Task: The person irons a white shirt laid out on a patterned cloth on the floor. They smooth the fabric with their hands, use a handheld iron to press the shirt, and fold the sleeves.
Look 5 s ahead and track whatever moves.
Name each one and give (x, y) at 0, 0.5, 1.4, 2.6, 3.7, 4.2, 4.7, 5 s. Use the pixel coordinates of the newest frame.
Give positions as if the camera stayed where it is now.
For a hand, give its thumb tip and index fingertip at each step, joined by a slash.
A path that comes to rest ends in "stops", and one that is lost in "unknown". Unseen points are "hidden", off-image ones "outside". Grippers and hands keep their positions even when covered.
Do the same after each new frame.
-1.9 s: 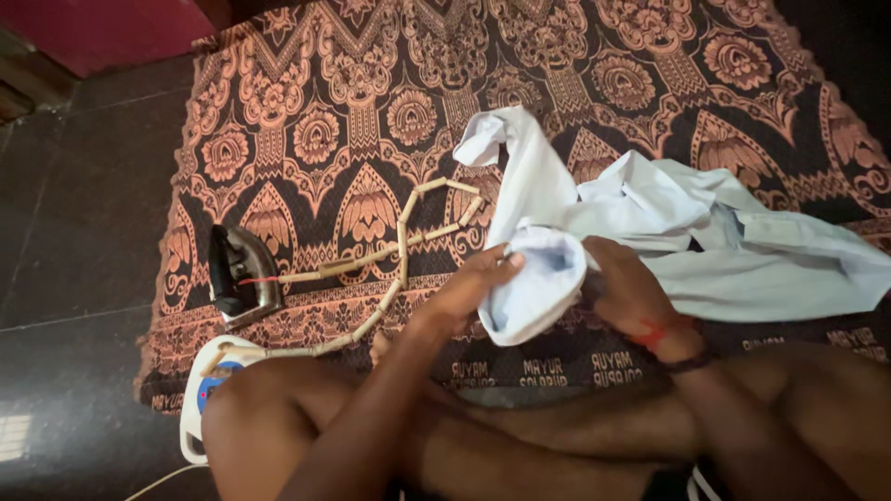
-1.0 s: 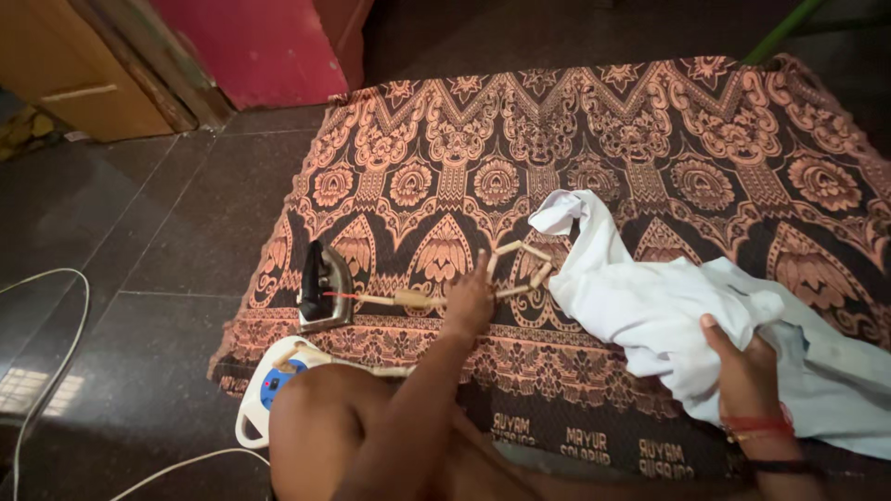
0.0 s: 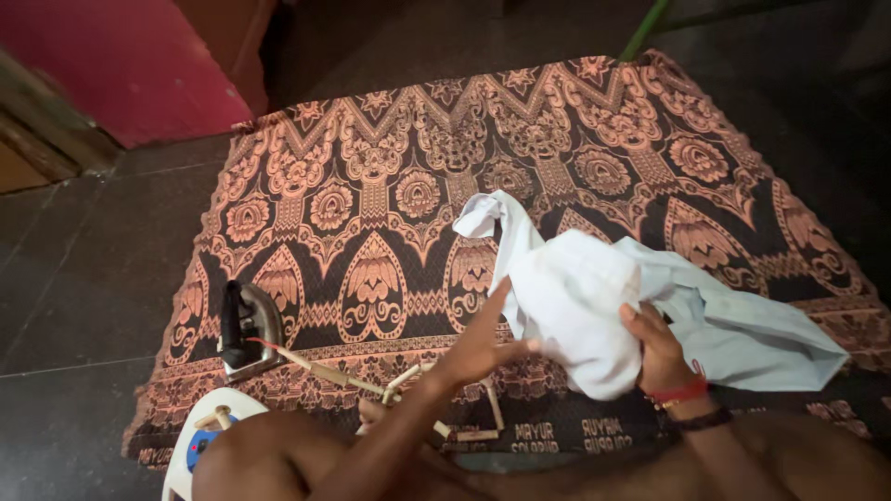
white shirt: (613, 309) (591, 313) (620, 223) (459, 210) (484, 211) (500, 223) (529, 243) (534, 265)
left hand: (533, 344)/(510, 274) (519, 316)/(516, 308) (527, 344)/(534, 321) (394, 260)/(403, 254) (563, 295)/(555, 260) (569, 290)/(569, 283) (600, 293)/(589, 287) (588, 211)/(584, 200)
right hand: (629, 310)/(605, 297) (669, 330)/(679, 306) (693, 60)/(684, 32) (473, 300)/(479, 266) (585, 282)/(575, 282) (602, 251)/(586, 242) (685, 291)/(719, 282) (694, 271)/(711, 259)

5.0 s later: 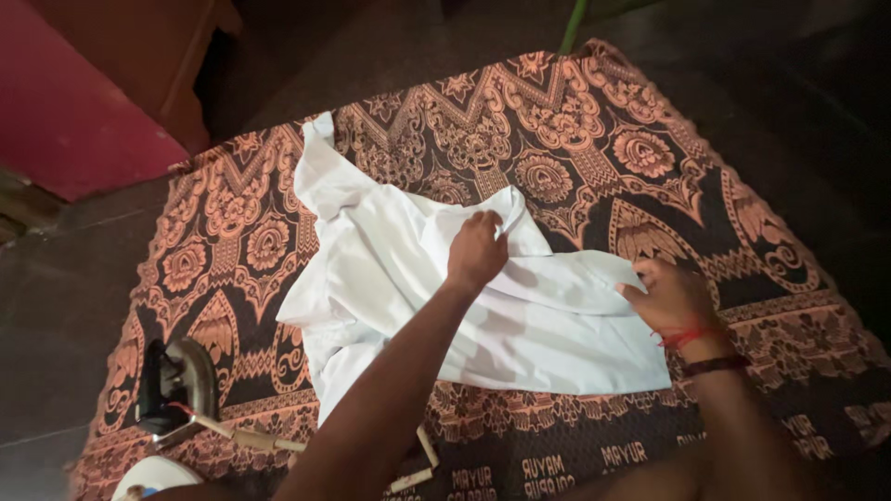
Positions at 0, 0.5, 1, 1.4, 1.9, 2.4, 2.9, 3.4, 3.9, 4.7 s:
white shirt: (452, 299) (454, 298) (460, 291) (449, 285) (452, 289) (443, 288) (449, 251) (456, 261) (447, 269) (478, 295)
left hand: (504, 237)/(499, 225) (499, 209)/(488, 206) (518, 247)/(498, 237) (540, 217)/(522, 222) (570, 203)/(568, 198) (521, 212)/(518, 209) (582, 114)/(560, 85) (550, 335)/(547, 301) (531, 388)/(530, 371) (313, 357)/(286, 346)
right hand: (616, 293)/(637, 277) (553, 292)/(563, 262) (621, 253)/(629, 239) (579, 258)/(581, 242) (598, 255)/(616, 222) (586, 260)/(597, 233) (599, 250)/(620, 229) (630, 260)/(669, 247) (619, 353)/(644, 362) (652, 328)/(685, 306)

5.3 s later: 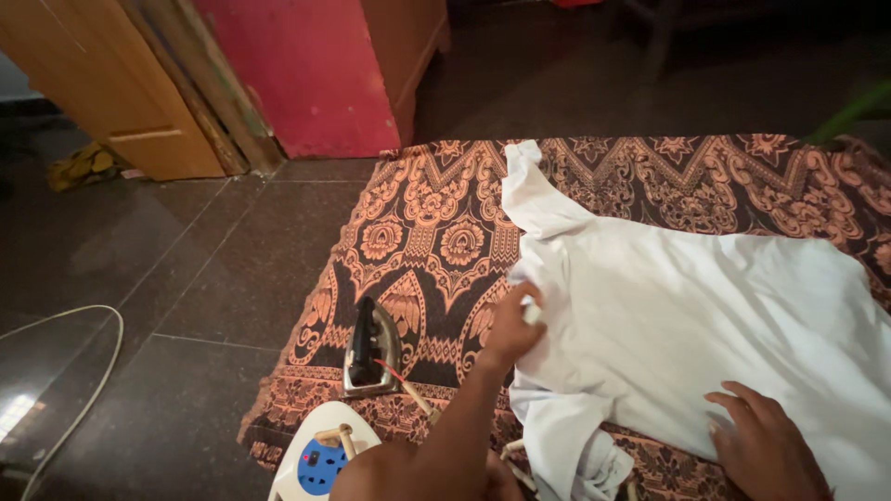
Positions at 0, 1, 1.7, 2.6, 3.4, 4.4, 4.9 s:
white shirt: (682, 327) (680, 334) (653, 301) (666, 277) (684, 266) (674, 277) (678, 283)
left hand: (537, 327)/(534, 309) (505, 332)/(495, 317) (522, 215)/(497, 204) (558, 143)/(542, 152) (526, 288)/(503, 271) (530, 382)/(510, 388) (539, 398)/(519, 392)
right hand: (708, 429)/(712, 399) (737, 401)/(741, 372) (813, 259)/(812, 238) (834, 213)/(833, 222) outside (877, 386)/(862, 394) (813, 381)/(815, 388)

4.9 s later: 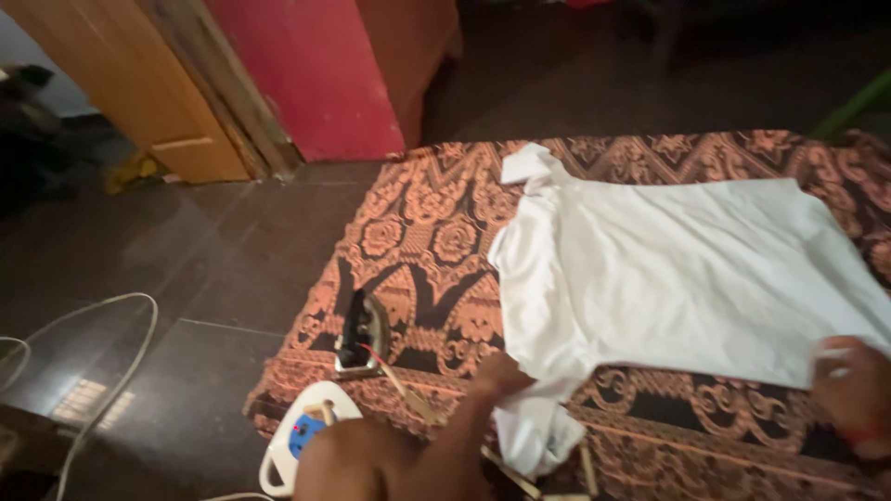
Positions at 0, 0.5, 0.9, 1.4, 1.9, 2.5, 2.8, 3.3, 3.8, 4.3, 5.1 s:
white shirt: (668, 271) (679, 293) (677, 316) (686, 318) (697, 315) (686, 303) (685, 301) (679, 291) (689, 284) (684, 283) (699, 303)
left hand: (534, 381)/(516, 376) (530, 369)/(530, 364) (534, 329)/(560, 345) (562, 368)/(582, 370) (558, 352)/(585, 351) (578, 433)/(578, 432) (569, 438)/(558, 448) (529, 357)/(511, 347) (527, 346)/(518, 322) (518, 351)/(498, 325) (521, 392)/(507, 359)
right hand: (800, 368)/(804, 375) (565, 431)/(579, 415) (575, 449)/(587, 410) (631, 417)/(610, 374) (673, 477)/(681, 436) outside outside (854, 440)/(877, 462) outside outside outside

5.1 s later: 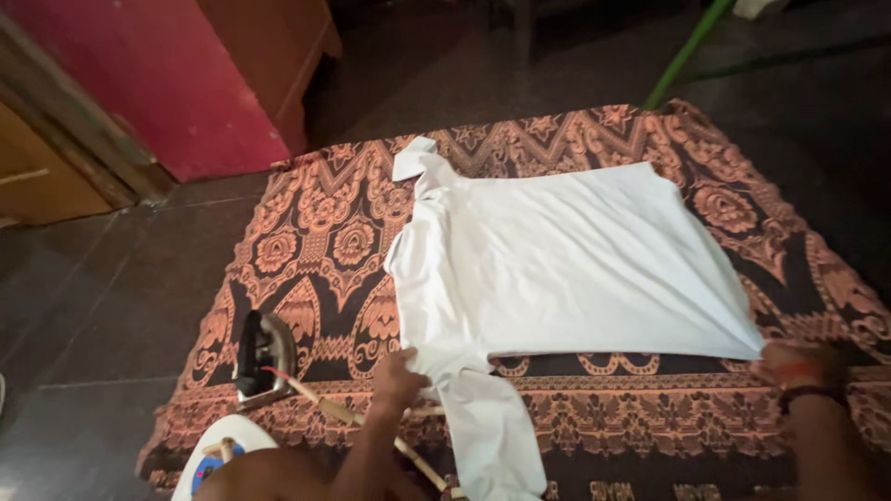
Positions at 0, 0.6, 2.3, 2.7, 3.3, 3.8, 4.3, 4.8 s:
white shirt: (557, 264) (534, 263) (485, 289) (485, 289) (485, 289) (485, 289) (485, 289) (476, 275)
metal iron with black handle: (262, 358) (262, 358) (265, 374) (277, 365) (294, 332) (425, 313) (473, 308) (460, 315)
beige segmented iron cord: (398, 434) (398, 434) (398, 434) (398, 434) (397, 451) (391, 439) (399, 426) (467, 405)
left hand: (427, 382)/(411, 353) (384, 284)/(369, 272) (239, 365)/(225, 365) (268, 332)/(266, 340) (283, 315)/(277, 314) (413, 294)/(408, 282) (470, 291)/(473, 291) (384, 299)/(378, 293)
right hand: (747, 348)/(757, 340) (597, 330)/(600, 290) unknown

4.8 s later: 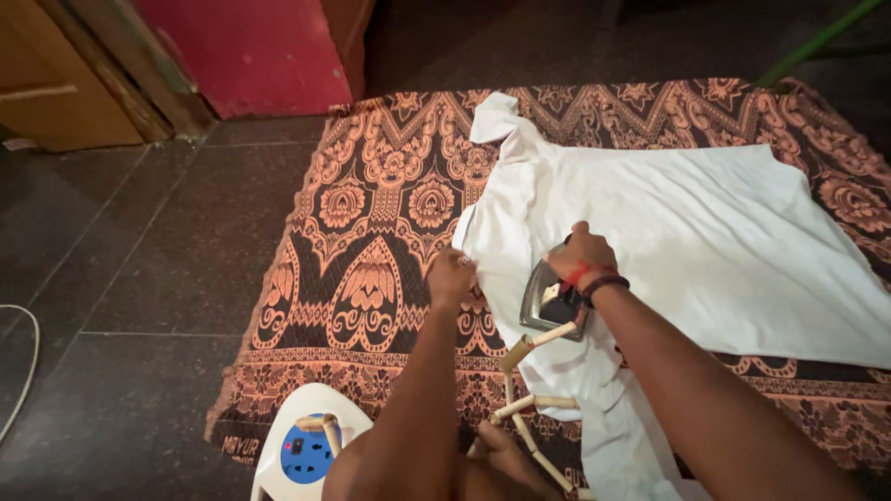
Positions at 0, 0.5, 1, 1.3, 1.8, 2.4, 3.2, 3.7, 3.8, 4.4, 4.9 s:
metal iron with black handle: (558, 292) (576, 275) (616, 286) (619, 285) (686, 290) (663, 289) (658, 299) (719, 301) (737, 306) (768, 304) (790, 315)
left hand: (479, 266)/(469, 258) (487, 291)/(487, 270) (493, 282)/(487, 270) (566, 347)/(531, 269) (552, 362)/(530, 271) (554, 336)/(519, 268) (550, 348)/(513, 266) (546, 347)/(511, 265) (548, 345)/(516, 266) (589, 342)/(577, 288) (585, 341)/(577, 289)
right hand: (552, 254)/(579, 235) (568, 240)/(583, 226) (599, 254)/(612, 235) (602, 257)/(610, 237) (668, 264)/(666, 248) (638, 272)/(652, 260) (626, 275)/(658, 287) (697, 247)/(710, 267) (721, 251)/(730, 272) (765, 254)/(771, 282) (793, 262)/(791, 289)

